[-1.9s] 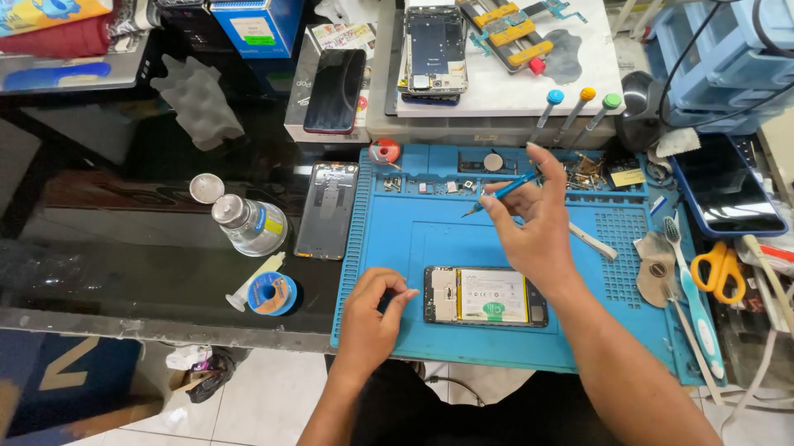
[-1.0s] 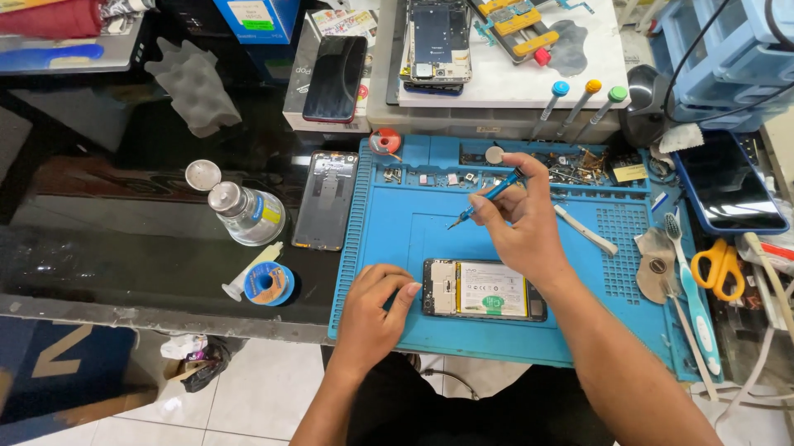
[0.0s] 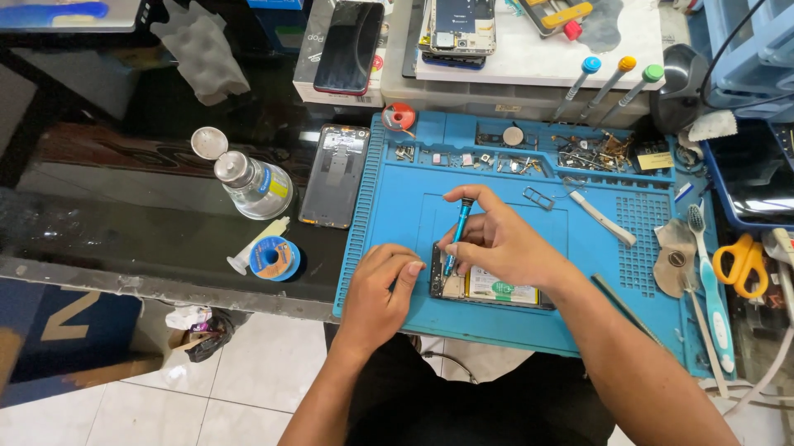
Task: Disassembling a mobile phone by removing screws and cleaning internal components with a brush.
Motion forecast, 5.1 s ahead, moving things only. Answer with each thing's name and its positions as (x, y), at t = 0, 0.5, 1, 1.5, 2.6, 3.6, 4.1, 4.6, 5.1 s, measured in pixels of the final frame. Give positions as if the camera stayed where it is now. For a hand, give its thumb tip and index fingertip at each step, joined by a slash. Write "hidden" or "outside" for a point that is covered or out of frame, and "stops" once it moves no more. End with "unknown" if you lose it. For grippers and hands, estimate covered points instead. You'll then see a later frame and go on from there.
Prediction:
blue precision screwdriver: (459, 230) (458, 230) (457, 230) (458, 230) (458, 232) (454, 239) (433, 268) (443, 268) (454, 268)
left hand: (417, 259)/(424, 272) (418, 260)/(425, 272) (419, 261)/(425, 272) (418, 261)/(424, 272) (420, 263)/(424, 275) (423, 265)/(425, 275) (420, 267)/(425, 274) (435, 307)/(442, 266) (441, 302)/(451, 258)
right hand: (454, 253)/(445, 200) (453, 252)/(444, 199) (451, 252)/(443, 199) (453, 253)/(444, 198) (457, 255)/(444, 204) (457, 264)/(439, 216) (446, 289)/(416, 257) (441, 301)/(413, 270) (452, 286)/(432, 249)

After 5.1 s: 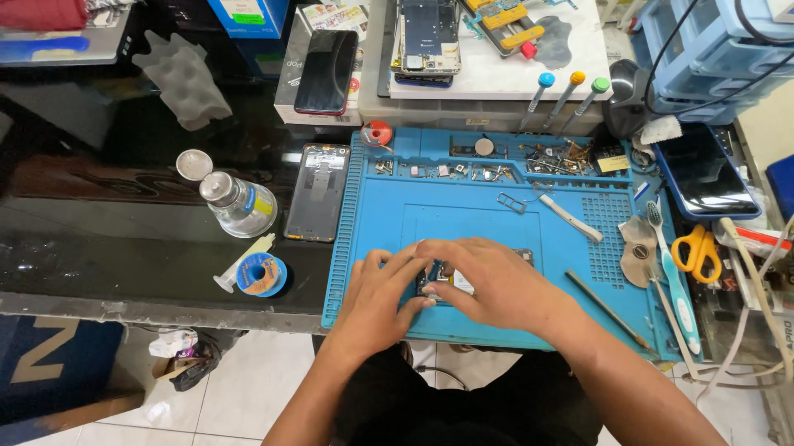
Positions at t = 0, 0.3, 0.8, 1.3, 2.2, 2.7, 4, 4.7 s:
blue precision screwdriver: (433, 269) (435, 263) (431, 264) (429, 266) (430, 266) (431, 265) (428, 261) (438, 248)
left hand: (424, 305)/(432, 262) (428, 294)/(435, 256) (425, 299)/(430, 252) (425, 299)/(431, 254) (436, 308)/(430, 252) (439, 310)/(430, 255) (436, 306)/(411, 230) (437, 306)/(412, 230)
right hand: (433, 286)/(411, 252) (437, 276)/(410, 244) (428, 281)/(404, 249) (426, 287)/(401, 243) (427, 284)/(406, 246) (426, 283)/(410, 243) (422, 284)/(411, 242) (436, 274)/(422, 222)

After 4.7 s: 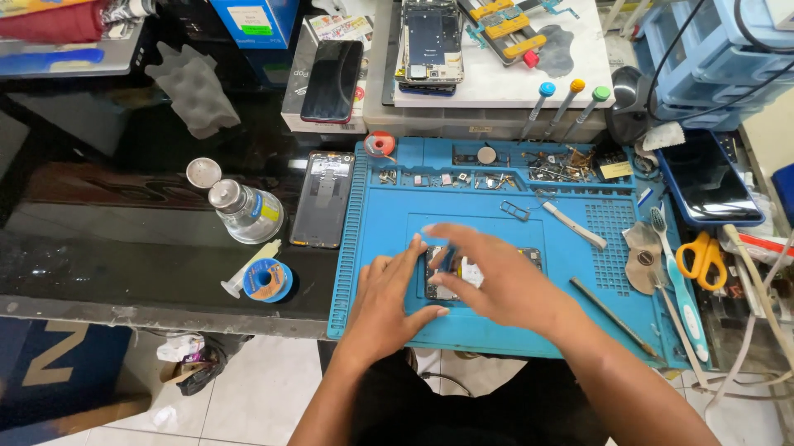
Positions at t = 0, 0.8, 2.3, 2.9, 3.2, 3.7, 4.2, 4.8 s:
blue precision screwdriver: (443, 255) (471, 193) (450, 234) (450, 234) (449, 235) (438, 251) (426, 270) (427, 267)
right hand: (440, 281)/(427, 229) (455, 207)/(474, 153) (434, 262)/(441, 208) (436, 260)/(442, 205) (436, 265)/(436, 212) (420, 302)/(390, 278) (421, 291)/(399, 254) (419, 284)/(403, 247)

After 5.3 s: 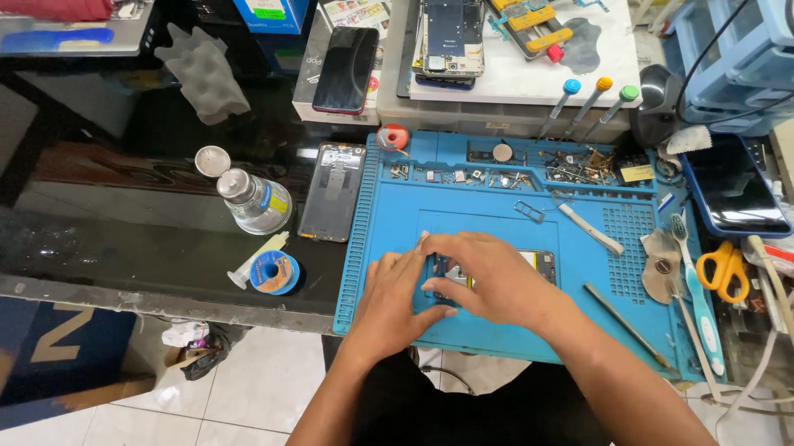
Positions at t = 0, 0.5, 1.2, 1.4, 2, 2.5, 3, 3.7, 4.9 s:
blue precision screwdriver: (440, 265) (440, 265) (438, 273) (441, 270) (439, 272) (440, 272) (439, 272) (439, 272) (480, 188)
right hand: (431, 282)/(419, 243) (436, 286)/(415, 241) (430, 290)/(413, 255) (433, 287)/(420, 250) (432, 289)/(418, 256) (436, 291)/(420, 257) (434, 292)/(419, 258) (430, 289)/(416, 251) (463, 201)/(487, 151)

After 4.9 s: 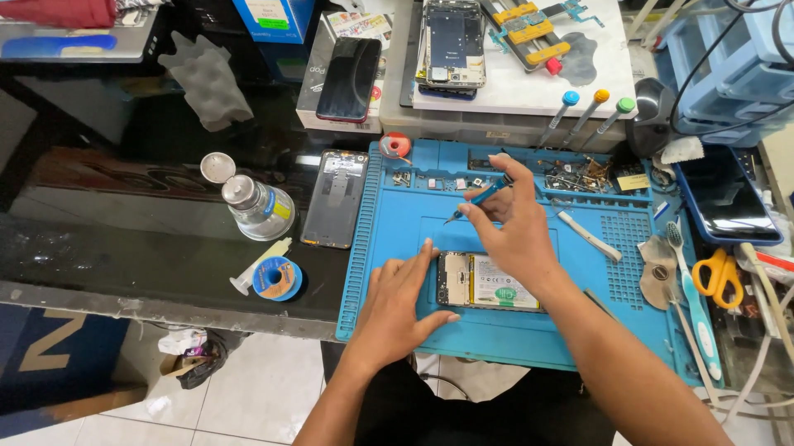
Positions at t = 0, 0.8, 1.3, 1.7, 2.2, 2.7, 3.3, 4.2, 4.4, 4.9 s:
blue precision screwdriver: (484, 196) (589, 272) (603, 274) (613, 275) (615, 276) (626, 278) (624, 278) (528, 288) stops
left hand: (456, 318)/(429, 241) (451, 316)/(433, 233) (452, 316)/(418, 227) (450, 315)/(410, 224) (450, 313)/(412, 225) (449, 312)/(412, 225) (448, 311)/(416, 226) (446, 312)/(430, 235) stops
right hand: (467, 209)/(491, 160) (574, 275)/(618, 245) (590, 274)/(638, 249) (599, 272)/(651, 253) (600, 274)/(653, 256) (616, 273)/(674, 259) (614, 271)/(671, 258) (512, 295)/(548, 262) stops

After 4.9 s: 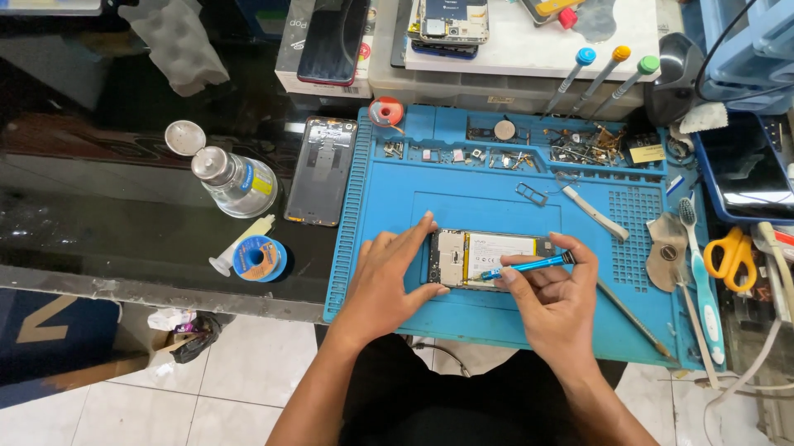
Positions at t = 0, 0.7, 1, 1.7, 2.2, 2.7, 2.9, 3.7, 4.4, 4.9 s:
blue precision screwdriver: (527, 266) (528, 267) (528, 267) (528, 267) (527, 267) (527, 266) (526, 266) (497, 276) (520, 259) (511, 263)
left hand: (443, 290)/(428, 214) (443, 290)/(428, 214) (443, 290)/(428, 214) (444, 289)/(431, 216) (443, 291)/(432, 217) (444, 289)/(432, 217) (443, 289)/(432, 216) (444, 290)/(432, 216) (448, 287)/(454, 270) (446, 279)/(444, 282)
right hand: (509, 275)/(548, 243) (510, 274)/(549, 242) (510, 273)/(550, 240) (509, 276)/(555, 238) (510, 277)/(554, 239) (509, 276)/(554, 238) (509, 276)/(555, 239) (487, 290)/(503, 253) (508, 271)/(553, 230) (497, 275)/(543, 236)

